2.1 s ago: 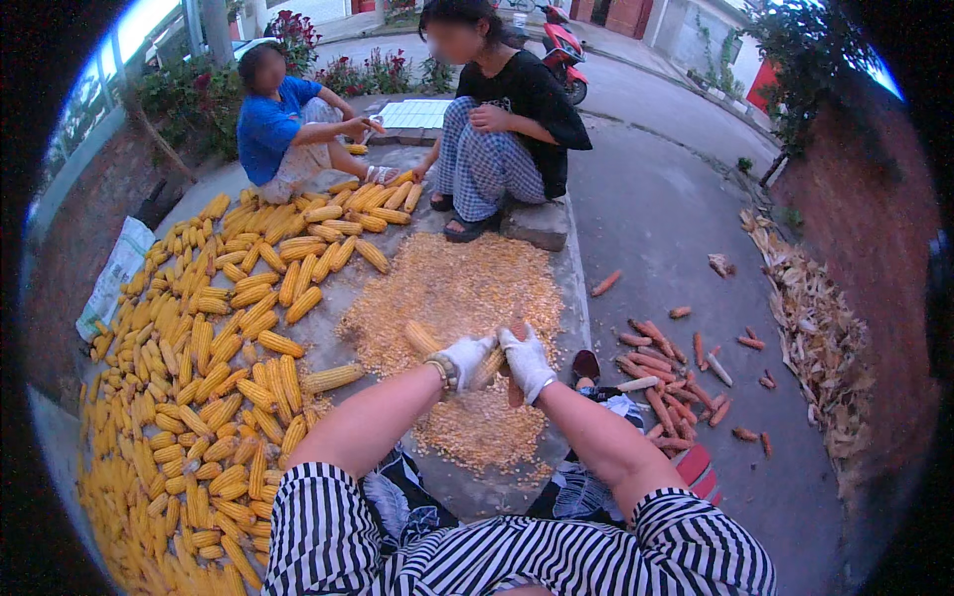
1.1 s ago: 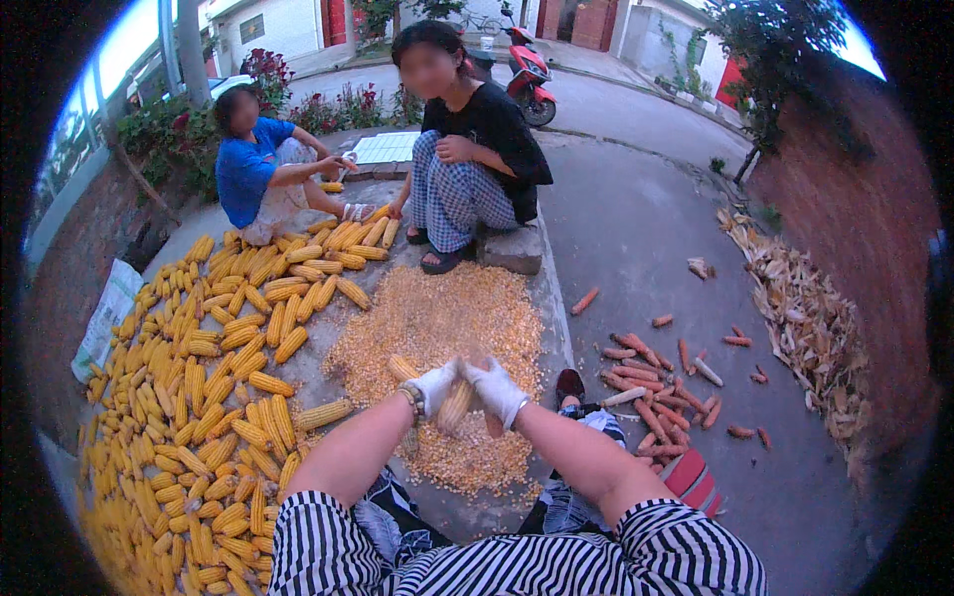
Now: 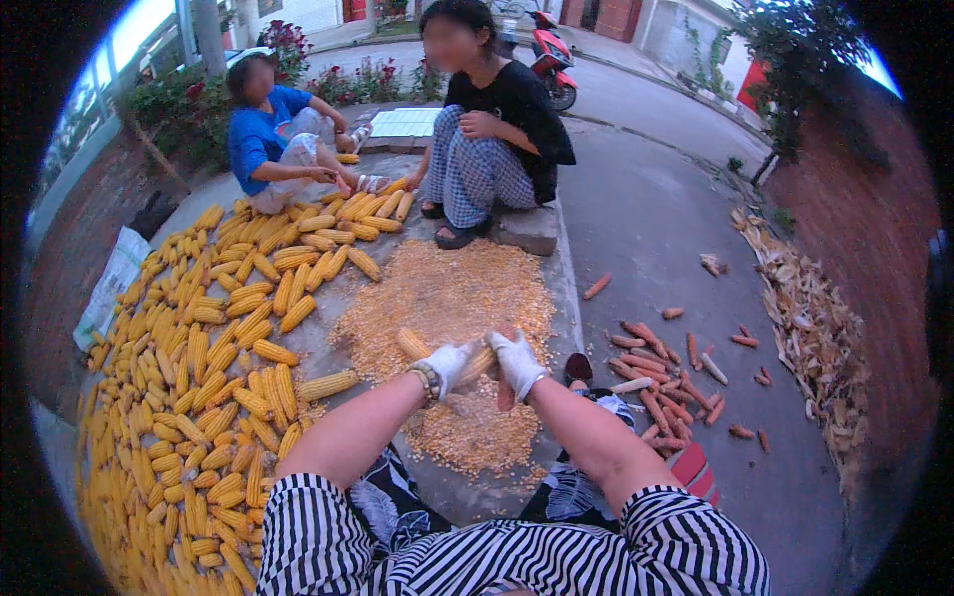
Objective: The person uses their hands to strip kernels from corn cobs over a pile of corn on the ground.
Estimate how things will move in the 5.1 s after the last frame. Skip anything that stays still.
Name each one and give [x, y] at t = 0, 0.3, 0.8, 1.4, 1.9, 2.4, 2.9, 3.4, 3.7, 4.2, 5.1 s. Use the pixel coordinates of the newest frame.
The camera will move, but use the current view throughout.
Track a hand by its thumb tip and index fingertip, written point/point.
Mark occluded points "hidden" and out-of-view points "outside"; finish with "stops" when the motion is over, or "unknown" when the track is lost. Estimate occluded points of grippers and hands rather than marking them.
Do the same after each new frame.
yellow ear of corn: [474, 365] [490, 351] [490, 356] [492, 356] [482, 364] [476, 338] [495, 339] [455, 305] [471, 299] [464, 294] [483, 297]
bare reddish corn cob: [505, 367] [516, 367] [517, 368] [519, 367] [513, 366] [510, 354] [516, 356] [491, 361] [491, 354] [500, 344] [501, 358]
left hand: [478, 341]/[483, 357] [497, 350]/[495, 342] [488, 344]/[496, 355] [490, 345]/[494, 357] [495, 355]/[488, 357] [475, 313]/[498, 325] [495, 318]/[507, 323] [450, 287]/[474, 296] [463, 286]/[487, 297] [458, 271]/[478, 275] [506, 302]/[490, 277]
right hand: [491, 334]/[496, 335] [508, 326]/[506, 334] [503, 333]/[501, 336] [506, 330]/[510, 330] [500, 332]/[510, 330] [489, 324]/[490, 312] [511, 310]/[506, 313] [474, 325]/[467, 319] [479, 320]/[484, 310] [488, 316]/[485, 308] [509, 305]/[475, 309]

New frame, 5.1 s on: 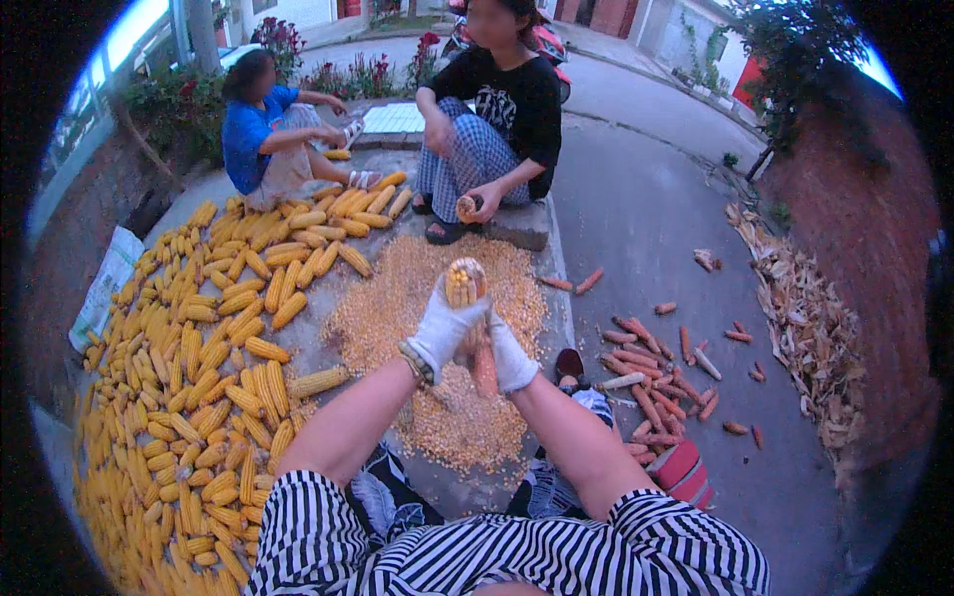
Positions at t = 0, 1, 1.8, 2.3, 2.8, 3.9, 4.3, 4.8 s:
yellow ear of corn: [464, 294] [458, 298] [450, 309] [418, 313] [432, 298] [450, 298] [465, 306] [457, 313]
bare reddish corn cob: [483, 355] [479, 352] [478, 352] [506, 319] [471, 330] [481, 327] stops
left hand: [486, 298]/[470, 274] [439, 253]/[457, 259] [438, 259]/[461, 269] [399, 264]/[418, 264] [394, 262]/[422, 260] [424, 253]/[443, 258] [450, 255]/[468, 261] [441, 263]/[455, 273]
right hand: [490, 302]/[456, 306] [484, 303]/[461, 305] [477, 307]/[457, 313] [518, 277]/[498, 293] [459, 322]/[441, 326] [472, 314]/[467, 308] [490, 305]/[467, 302] [477, 308]/[470, 314]

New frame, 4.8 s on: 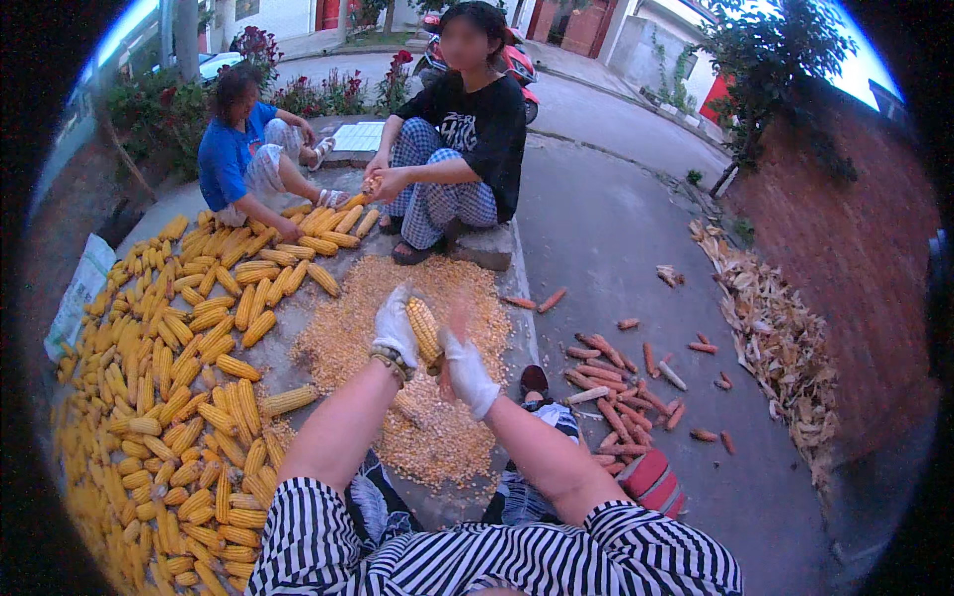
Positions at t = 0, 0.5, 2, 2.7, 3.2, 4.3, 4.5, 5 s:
yellow ear of corn: [425, 332] [430, 327] [404, 329] [433, 324] [435, 329] [400, 322] [418, 324] [432, 329]
left hand: [410, 284]/[423, 294] [417, 285]/[429, 294] [369, 293]/[390, 297] [407, 282]/[426, 292] [417, 286]/[435, 298] [364, 282]/[386, 287] [387, 279]/[413, 290] [416, 291]/[448, 306]
right hand: [444, 328]/[437, 333] [452, 327]/[447, 324] [428, 342]/[434, 333] [454, 319]/[433, 312] [458, 322]/[440, 323] [453, 324]/[441, 331] [441, 327]/[433, 325] [441, 332]/[433, 340]

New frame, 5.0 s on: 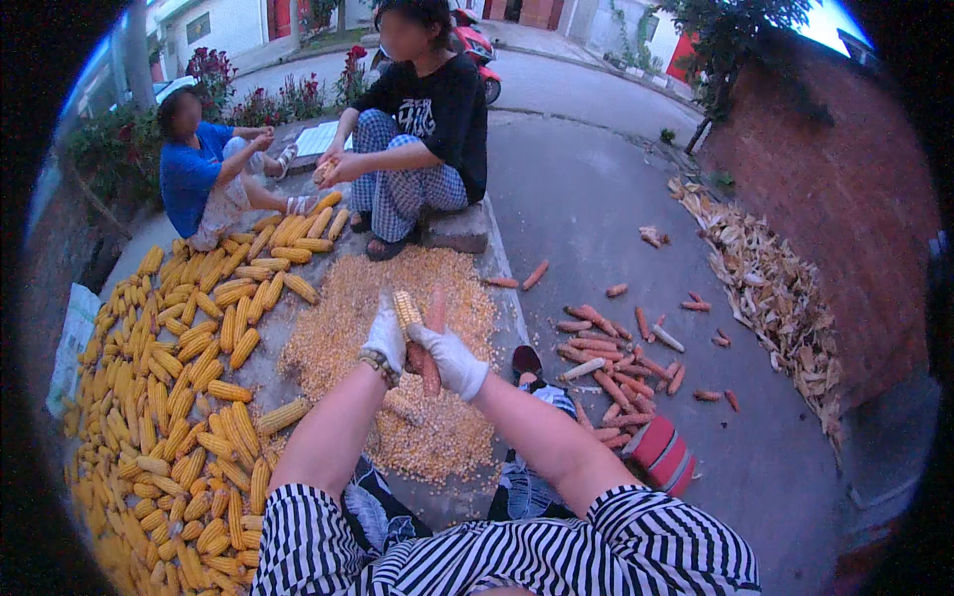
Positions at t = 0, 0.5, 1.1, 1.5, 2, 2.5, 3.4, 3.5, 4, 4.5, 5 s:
yellow ear of corn: [410, 325] [408, 321] [406, 320] [406, 319] [415, 320] [410, 318] [428, 345] [426, 352] [418, 350] [432, 351] [425, 354]
bare reddish corn cob: [434, 340] [435, 346] [438, 337] [431, 335] [432, 331] [435, 342] [452, 338] [450, 339] [440, 345] stops
left hand: [388, 289]/[423, 299] [377, 285]/[410, 284] [377, 283]/[403, 288] [384, 285]/[409, 287] [386, 287]/[409, 293] [374, 285]/[398, 291] [420, 309]/[436, 327] [428, 316]/[434, 325] [418, 319]/[435, 335] [425, 322]/[426, 325] [426, 315]/[435, 326]
right hand: [417, 327]/[411, 337] [413, 329]/[411, 328] [412, 339]/[421, 304] [411, 343]/[428, 309] [405, 344]/[425, 314] [413, 331]/[423, 313] [434, 313]/[425, 322] [435, 313]/[423, 325] [431, 315]/[418, 321] [437, 316]/[426, 327] [435, 314]/[422, 321]

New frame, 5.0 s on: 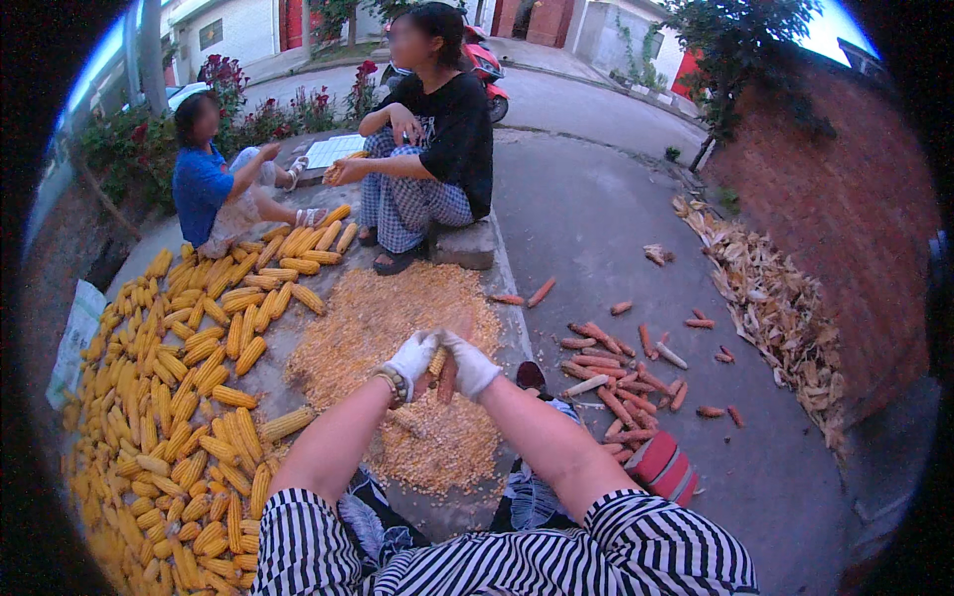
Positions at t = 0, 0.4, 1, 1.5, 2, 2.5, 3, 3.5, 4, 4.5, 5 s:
left hand: [436, 327]/[444, 339] [419, 323]/[436, 333] [434, 330]/[432, 337] [431, 329]/[439, 339] [449, 331]/[449, 330] [434, 320]/[438, 329] [409, 319]/[438, 337] [432, 320]/[439, 326] [417, 316]/[441, 322] [428, 314]/[441, 318] [417, 316]/[430, 325]
right hand: [446, 326]/[432, 333] [443, 325]/[427, 334] [448, 328]/[433, 339] [448, 326]/[433, 335] [454, 322]/[438, 327] [459, 319]/[452, 323] [443, 322]/[441, 322] [451, 324]/[452, 324] [439, 324]/[439, 324] [449, 323]/[447, 322] [437, 327]/[435, 327]

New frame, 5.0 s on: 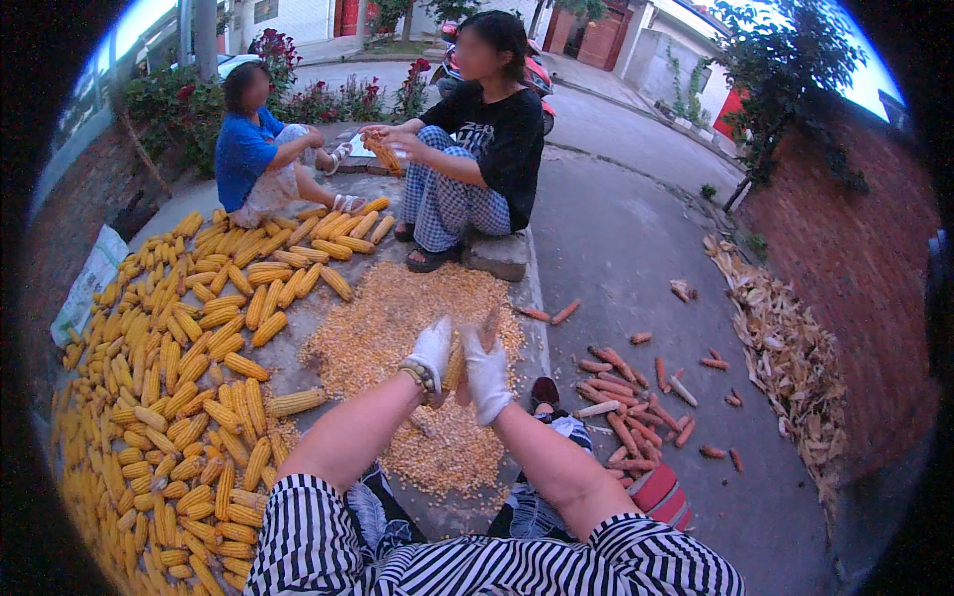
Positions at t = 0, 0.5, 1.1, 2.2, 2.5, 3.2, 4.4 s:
yellow ear of corn: [450, 365] [450, 359] [467, 350] [459, 347] [454, 349] [464, 365] [450, 350]
bare reddish corn cob: [477, 359] [476, 354] [488, 355] [492, 347] [497, 346] [485, 369] [471, 361]
left hand: [442, 316]/[453, 326] [440, 315]/[447, 323] [464, 322]/[486, 346] [451, 310]/[474, 334] [451, 321]/[464, 334] [467, 326]/[474, 348] [445, 298]/[466, 314]
right hand: [461, 329]/[459, 328] [459, 325]/[468, 320] [485, 315]/[480, 316] [484, 314]/[488, 303] [482, 317]/[479, 311] [478, 326]/[470, 335] [473, 316]/[464, 319]

